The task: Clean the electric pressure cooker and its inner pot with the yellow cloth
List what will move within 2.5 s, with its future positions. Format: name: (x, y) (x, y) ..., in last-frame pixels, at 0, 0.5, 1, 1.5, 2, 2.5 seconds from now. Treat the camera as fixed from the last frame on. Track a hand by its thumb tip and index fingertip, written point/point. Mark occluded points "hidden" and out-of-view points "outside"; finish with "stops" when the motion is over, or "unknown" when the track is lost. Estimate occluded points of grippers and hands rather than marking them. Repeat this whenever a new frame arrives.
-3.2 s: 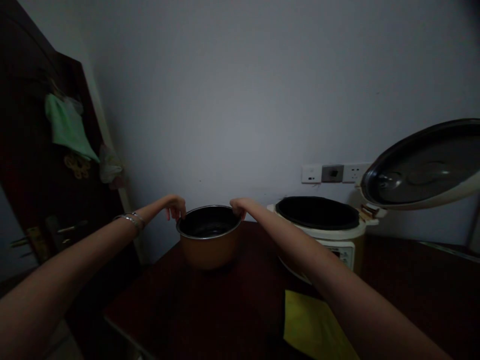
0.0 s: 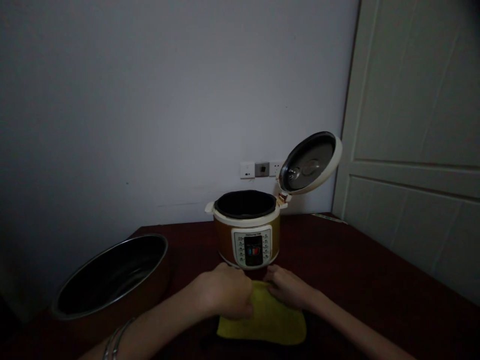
yellow cloth: (264, 314) (267, 277) (253, 192) (239, 182) (238, 217) (231, 220)
left hand: (252, 312)/(239, 312) (254, 258)/(260, 245) (249, 197)/(252, 185) (219, 187)/(220, 185) (219, 199)/(220, 200) (219, 199)/(223, 201)
right hand: (271, 288)/(265, 289) (266, 251)/(262, 253) (247, 177)/(245, 175) (240, 182)/(241, 180) (247, 226)/(243, 228) (240, 223)/(231, 229)

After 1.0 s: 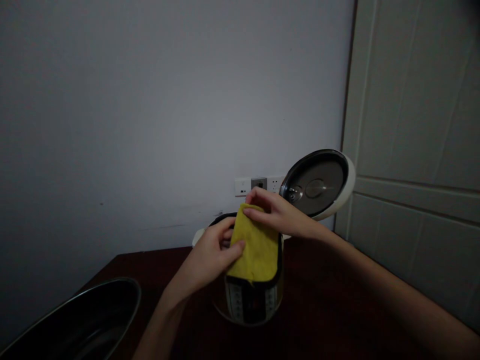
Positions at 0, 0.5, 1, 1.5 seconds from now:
yellow cloth: (255, 245) (235, 212) (235, 253) (226, 256)
left hand: (248, 244)/(250, 221) (210, 214)/(211, 210) (211, 225)/(212, 225) (211, 225)/(216, 226)
right hand: (244, 214)/(242, 208) (235, 208)/(237, 203) (244, 260)/(239, 262) (236, 254)/(226, 261)

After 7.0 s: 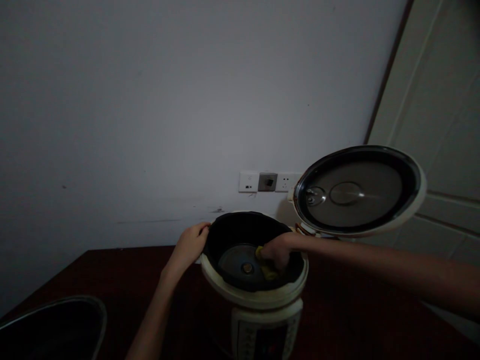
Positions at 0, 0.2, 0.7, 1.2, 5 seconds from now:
yellow cloth: (266, 263) (267, 268) (250, 260) (237, 254) (264, 259)
right hand: (283, 271)/(277, 277) (284, 268)/(274, 284) (249, 279)/(242, 289) (249, 253)/(238, 255) (278, 291)/(273, 284)

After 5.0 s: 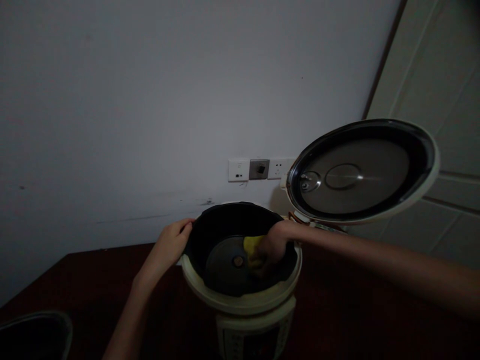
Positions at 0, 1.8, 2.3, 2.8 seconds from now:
yellow cloth: (255, 252) hidden (239, 278) hidden

